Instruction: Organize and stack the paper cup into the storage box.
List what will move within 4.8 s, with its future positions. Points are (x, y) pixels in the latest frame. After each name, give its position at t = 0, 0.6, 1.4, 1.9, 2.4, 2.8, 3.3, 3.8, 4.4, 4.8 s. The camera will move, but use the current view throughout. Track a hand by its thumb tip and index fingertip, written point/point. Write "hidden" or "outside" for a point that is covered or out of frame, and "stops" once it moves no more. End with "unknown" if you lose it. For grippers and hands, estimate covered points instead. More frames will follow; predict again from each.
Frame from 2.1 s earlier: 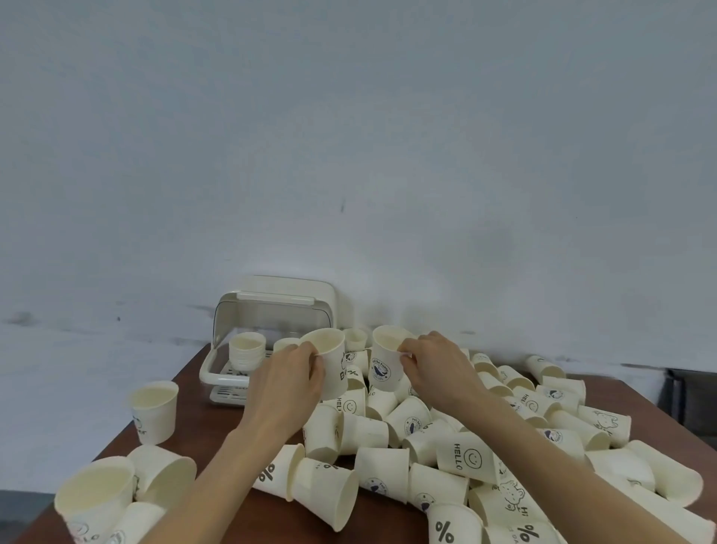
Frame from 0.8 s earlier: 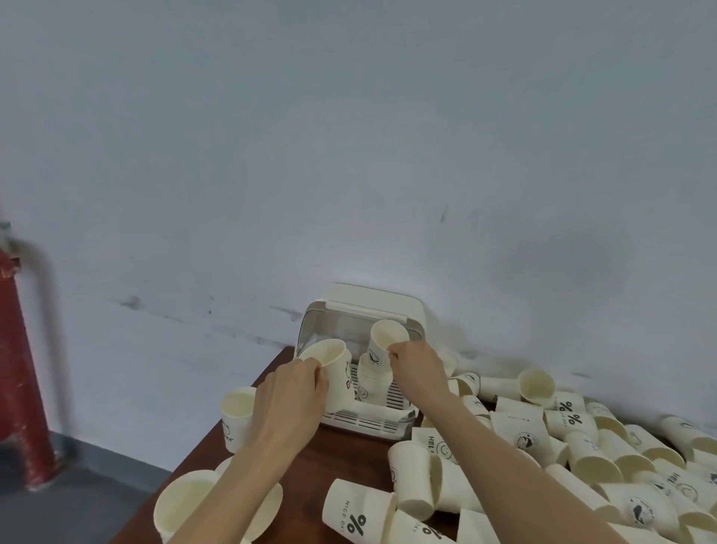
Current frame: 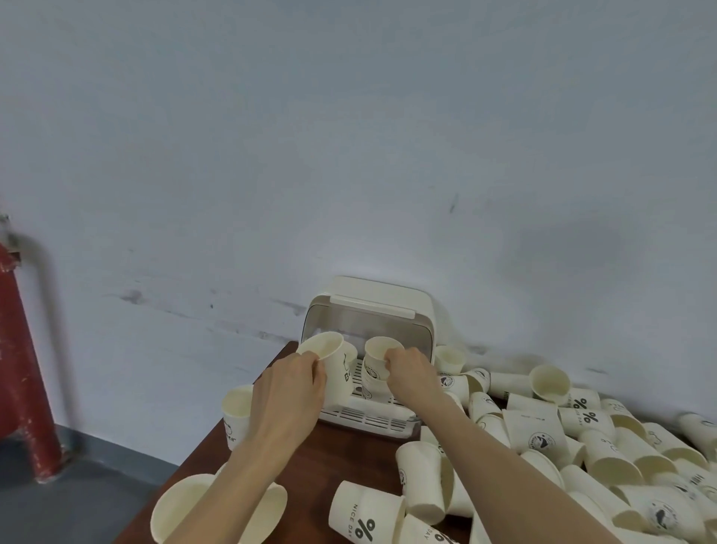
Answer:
white paper cup with black lettering: (327, 363) (321, 349) (337, 338) (337, 357) stops
paper cup with percent sign: (365, 515) (365, 515) (365, 515) (365, 515) (365, 515) (365, 515) (383, 523) (370, 482) (373, 434) (392, 486)
left hand: (316, 354)/(315, 368) (309, 339)/(309, 355) (322, 343)/(329, 342) (313, 372)/(323, 358) (324, 377)/(333, 359) (363, 416)/(368, 409) (383, 524)/(418, 504) (358, 485)/(379, 454) (375, 446)/(374, 440) (402, 490)/(393, 506)
right hand: (397, 362)/(394, 362) (392, 376)/(388, 377) (385, 384)/(382, 390) (384, 385)/(380, 386) (405, 387)/(395, 381) (482, 419)/(461, 392) (533, 449)/(511, 428) (523, 454)/(504, 434) (524, 460)/(502, 434) (533, 463)/(515, 443)

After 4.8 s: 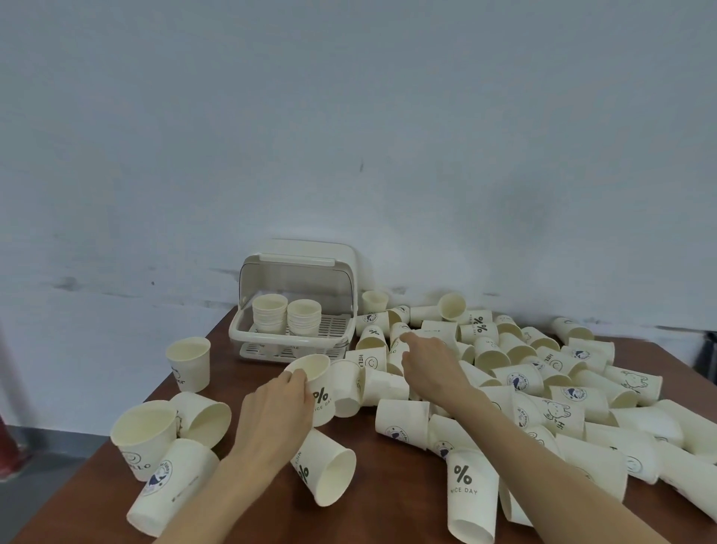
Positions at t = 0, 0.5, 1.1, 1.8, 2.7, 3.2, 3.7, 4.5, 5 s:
paper cup with percent sign: (315, 388) (311, 383) (314, 377) (424, 368) (576, 357) (586, 336) (577, 338) (553, 329) (443, 327)
paper cup with smiley face: (593, 350) (593, 350) (593, 350) (593, 350) (593, 350) (593, 350) (590, 341) (571, 317) (475, 320)
left hand: (309, 377)/(303, 388) (300, 417)/(300, 411) (307, 405)/(307, 405) (433, 385)/(421, 388) (589, 358)/(580, 370) (591, 341)/(594, 346) (580, 353)/(589, 350) (562, 332)/(559, 338) (441, 339)/(444, 345)
right hand: (413, 351)/(404, 341) (423, 354)/(410, 342) (449, 363)/(436, 341) (541, 396)/(525, 386) (652, 390)/(627, 374) (643, 357)/(637, 361) (615, 348)/(610, 347) (590, 317)/(577, 316) (493, 317)/(484, 314)

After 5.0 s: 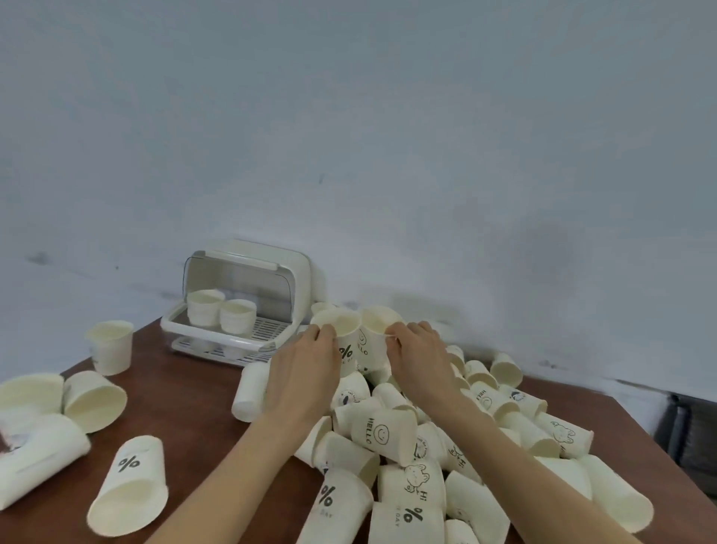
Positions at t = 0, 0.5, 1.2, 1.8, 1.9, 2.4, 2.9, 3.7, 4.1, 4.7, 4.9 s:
paper cup with percent sign: (341, 339) (271, 320) (195, 276) (200, 281) (202, 288) (202, 297) stops
paper cup with smiley face: (376, 337) (320, 313) (268, 289) (252, 279) (251, 278) (243, 276) (238, 307) stops
left hand: (329, 349)/(327, 355) (262, 320)/(257, 330) (183, 274)/(183, 280) (187, 290)/(189, 291) (185, 295)/(190, 294) (180, 311)/(193, 300) (176, 310)/(184, 280) (180, 341)/(196, 319) (251, 380)/(252, 357) (243, 377)/(241, 362) (227, 362)/(226, 367)
right hand: (394, 335)/(389, 332) (334, 313)/(332, 314) (277, 284)/(278, 288) (259, 274)/(258, 280) (258, 276)/(256, 282) (248, 277)/(248, 282) (247, 308)/(244, 314) (253, 327)/(251, 312) (285, 347)/(282, 326) (297, 354)/(295, 338) (296, 352)/(294, 336)

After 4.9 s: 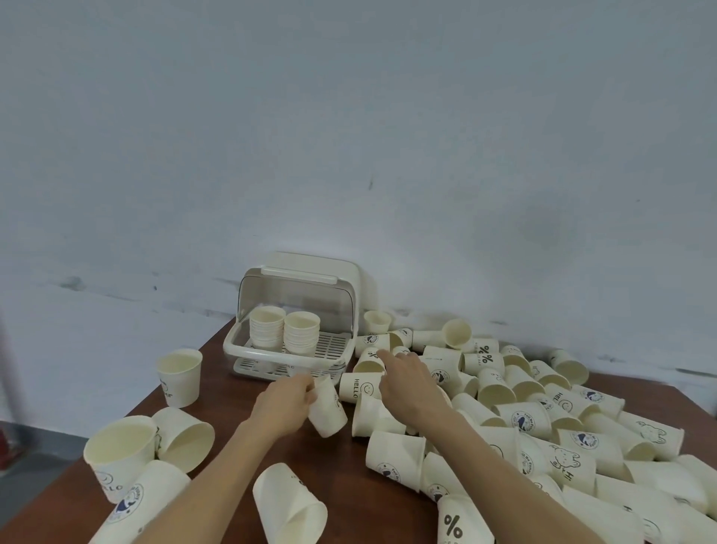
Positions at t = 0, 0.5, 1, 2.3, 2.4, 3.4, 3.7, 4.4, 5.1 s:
white paper cup with small logo: (325, 406) (356, 360) (411, 360) (527, 355) (528, 352) (540, 346) (540, 340) (520, 339) (481, 345)
paper cup with blue whale logo: (568, 367) (568, 367) (568, 367) (568, 367) (564, 362) (565, 354) (558, 345) (542, 349) (520, 347)
left hand: (313, 387)/(312, 392) (353, 349)/(354, 352) (409, 352)/(408, 355) (526, 348)/(522, 353) (528, 345)/(524, 349) (541, 340)/(535, 345) (539, 333)/(535, 337) (518, 331)/(511, 336) (475, 333)/(468, 337)
right hand: (390, 373)/(381, 356) (435, 370)/(422, 351) (489, 377)/(478, 357) (586, 377)/(572, 367) (590, 374)/(577, 363) (592, 368)/(588, 363) (591, 346)/(582, 346) (570, 347)/(568, 350) (551, 342)/(551, 344)

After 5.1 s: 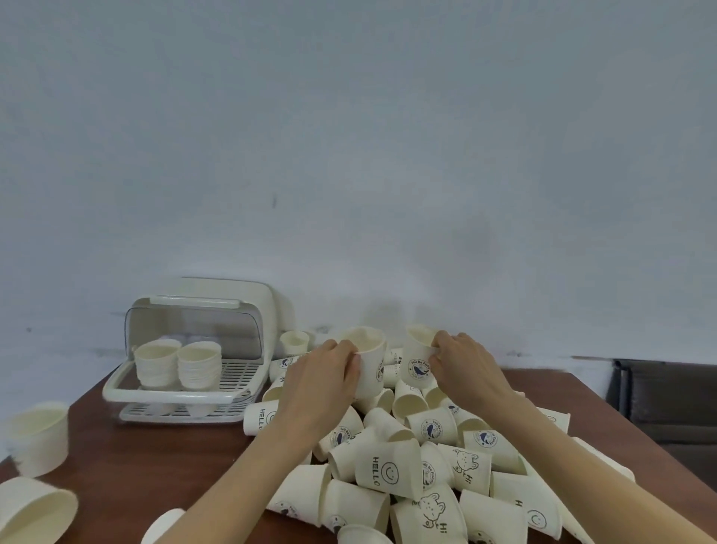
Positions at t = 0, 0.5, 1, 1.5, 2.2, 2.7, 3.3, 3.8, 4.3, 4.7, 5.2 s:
white paper cup with small logo: (366, 360) (306, 366) (244, 375) (178, 383) (147, 372) (137, 319) (155, 343) (157, 352) stops
paper cup with blue whale logo: (419, 356) (358, 361) (296, 355) (224, 330) (197, 344) (194, 356) stops
paper cup with percent sign: (164, 526) (164, 526) (164, 526) (164, 526) (164, 526) (164, 526) (164, 526) (164, 526) (164, 526) (164, 526) outside
left hand: (357, 349)/(354, 353) (293, 358)/(294, 364) (226, 364)/(230, 369) (158, 372)/(164, 380) (120, 364)/(126, 379) (120, 321)/(125, 335) (137, 344)/(144, 352) (137, 370)/(151, 356) (111, 432)/(138, 416) outside outside
right hand: (437, 349)/(438, 350) (375, 357)/(380, 354) (308, 357)/(315, 352) (239, 328)/(243, 328) (208, 337)/(210, 341) (209, 354)/(206, 359) (211, 358)/(207, 359) (214, 369)/(206, 351) (233, 410)/(226, 382) (216, 454)/(208, 416) (226, 490)/(221, 454)

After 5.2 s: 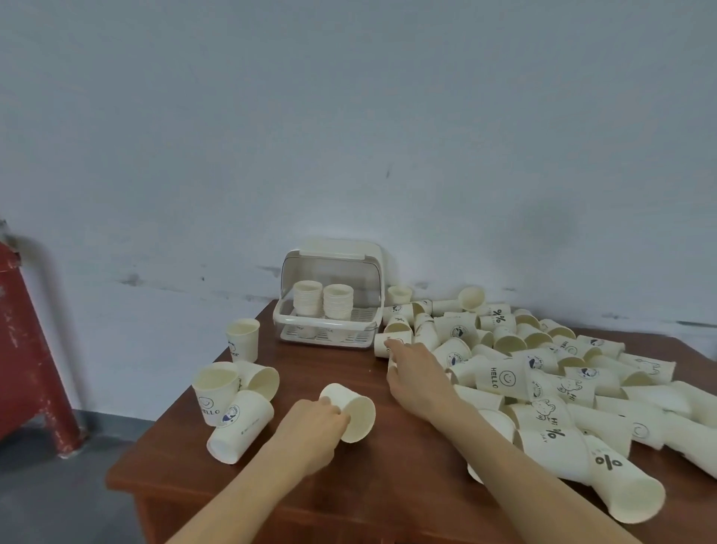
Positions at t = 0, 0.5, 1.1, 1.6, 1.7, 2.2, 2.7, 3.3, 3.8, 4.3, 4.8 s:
paper cup with percent sign: (348, 412) (372, 369) (401, 355) (437, 351) (440, 343) (462, 317) (451, 299) (446, 290) (432, 297) (398, 303) (362, 306)
paper cup with cartoon print: (472, 298) (472, 298) (472, 298) (472, 298) (472, 298) (472, 298) (472, 298) (478, 288) (472, 283) (444, 290) (402, 293)
left hand: (324, 429)/(339, 418) (371, 367)/(371, 371) (410, 355)/(406, 363) (443, 346)/(443, 348) (449, 339)/(448, 341) (473, 311)/(473, 314) (463, 292)/(461, 296) (451, 282)/(450, 286) (439, 289)/(439, 292) (405, 293)/(407, 297) (361, 290)/(362, 297)
right hand: (398, 365)/(387, 346) (424, 362)/(413, 334) (458, 351)/(452, 329) (513, 350)/(499, 332) (522, 349)/(507, 336) (548, 336)/(538, 328) (514, 308)/(499, 298) (494, 299)/(489, 301) (486, 290)/(483, 294) (458, 291)/(453, 293) (415, 293)/(410, 289)

